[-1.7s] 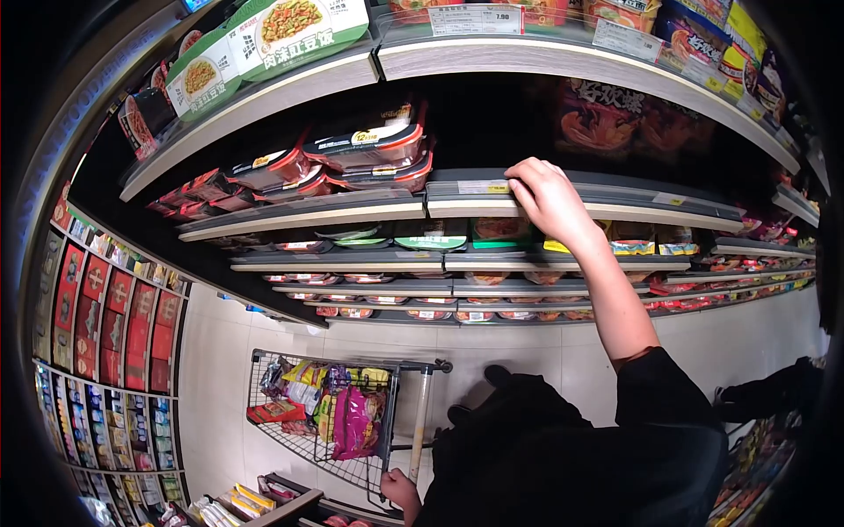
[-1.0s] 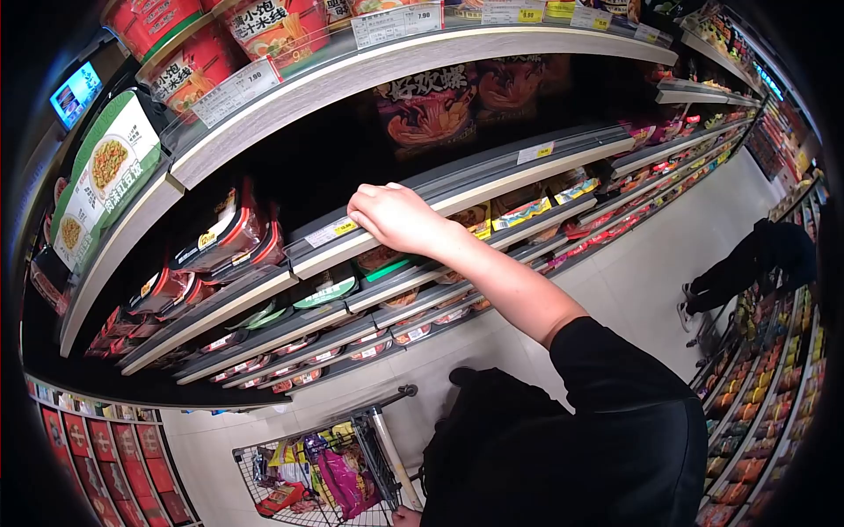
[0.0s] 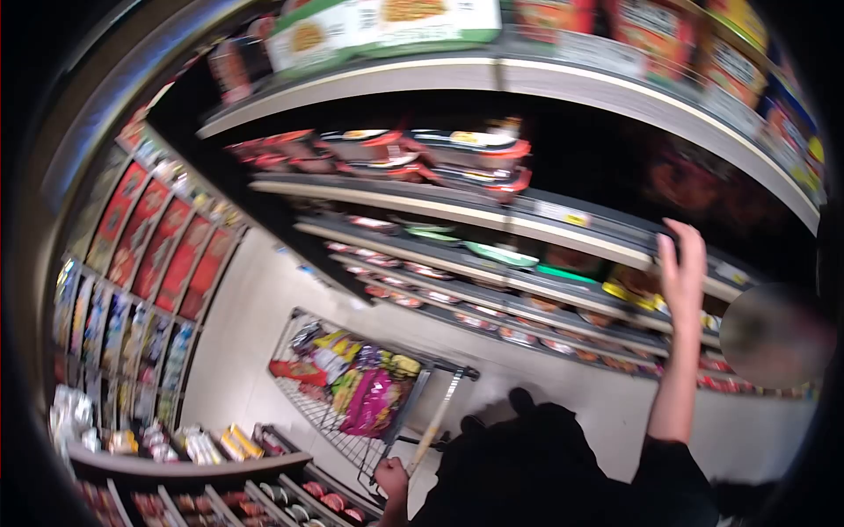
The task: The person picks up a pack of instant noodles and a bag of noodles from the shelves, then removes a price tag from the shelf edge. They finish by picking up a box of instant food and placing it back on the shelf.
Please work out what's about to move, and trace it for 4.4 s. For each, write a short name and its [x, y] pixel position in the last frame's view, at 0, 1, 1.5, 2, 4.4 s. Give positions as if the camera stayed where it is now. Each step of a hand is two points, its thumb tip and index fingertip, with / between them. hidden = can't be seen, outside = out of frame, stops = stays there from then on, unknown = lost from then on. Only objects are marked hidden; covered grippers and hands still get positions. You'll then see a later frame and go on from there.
wire shopping cart with groceries: [363, 393] [339, 396] [331, 393] [309, 379] [237, 312]
left hand: [393, 460]/[394, 468] [393, 460]/[396, 467] [390, 456]/[393, 462] [363, 442]/[366, 447] [257, 348]/[260, 353]
right hand: [669, 235]/[673, 222] [454, 401]/[446, 396] [449, 390]/[448, 386] [417, 377]/[417, 374] [198, 60]/[213, 36]

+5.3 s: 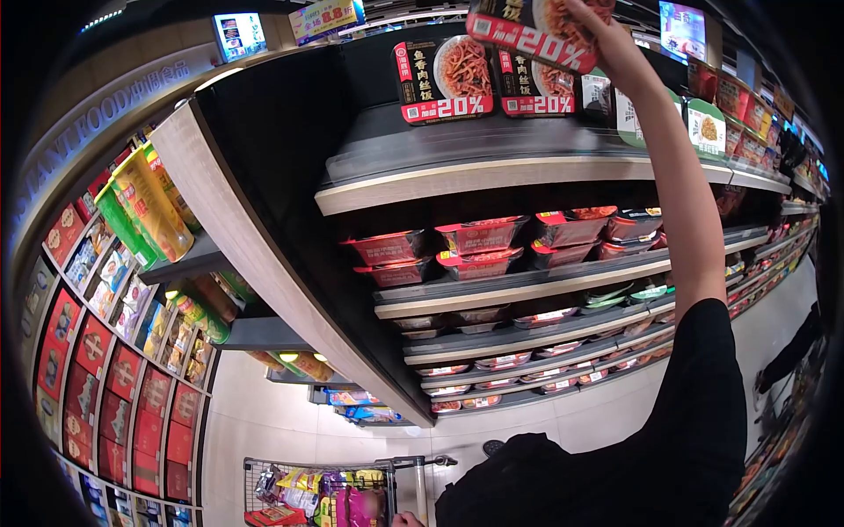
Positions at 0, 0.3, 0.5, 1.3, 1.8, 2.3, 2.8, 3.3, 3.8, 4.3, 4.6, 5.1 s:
wire shopping cart with groceries: [330, 495] [330, 494] [330, 494] [332, 492] [331, 493] [329, 496] [332, 495] [332, 493] [332, 493] [332, 498] [337, 508] [328, 518]
black and red instant rice box: [538, 26] [528, 58] [522, 86] stops
left hand: [406, 513]/[407, 518] [407, 514]/[409, 518] [408, 513]/[409, 518] [408, 513]/[411, 520] [408, 512]/[411, 518] [408, 513]/[412, 520] [408, 512]/[411, 517] [407, 509]/[411, 514] [407, 509]/[412, 515] [407, 511]/[411, 515] [408, 507]/[413, 516] outside
right hand: [569, 4]/[555, 8] [551, 47]/[541, 58] [539, 72]/[531, 85] [538, 87]/[547, 90] [538, 74]/[535, 78] [540, 72]/[537, 73] [539, 73]/[545, 73] [539, 74]/[545, 72] [541, 78]/[550, 80] [577, 111]/[588, 76] [481, 366]/[467, 362] [429, 478]/[416, 477]

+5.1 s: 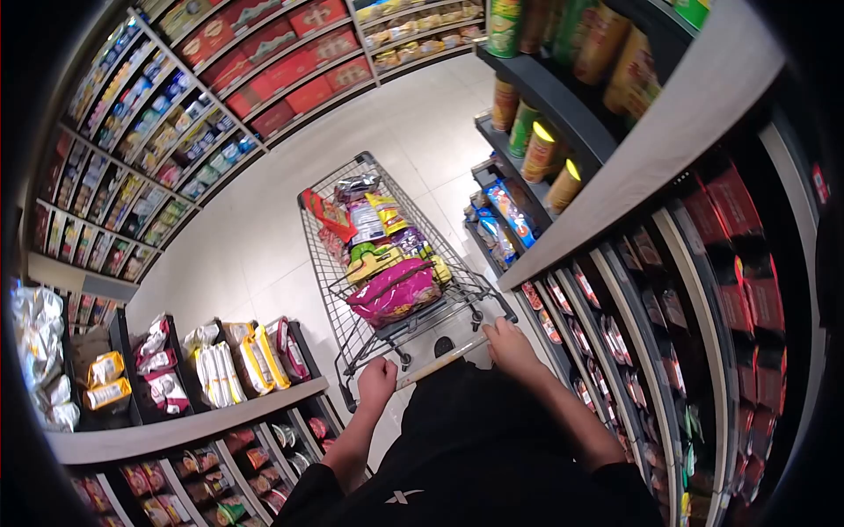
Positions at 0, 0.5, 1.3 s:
wire shopping cart with groceries: [382, 270] [372, 261] [375, 245]
left hand: [392, 361]/[387, 371] [385, 358]/[380, 369] [359, 327]/[354, 339]
right hand: [493, 343]/[487, 329] [486, 338]/[486, 328] [463, 311]/[461, 308]

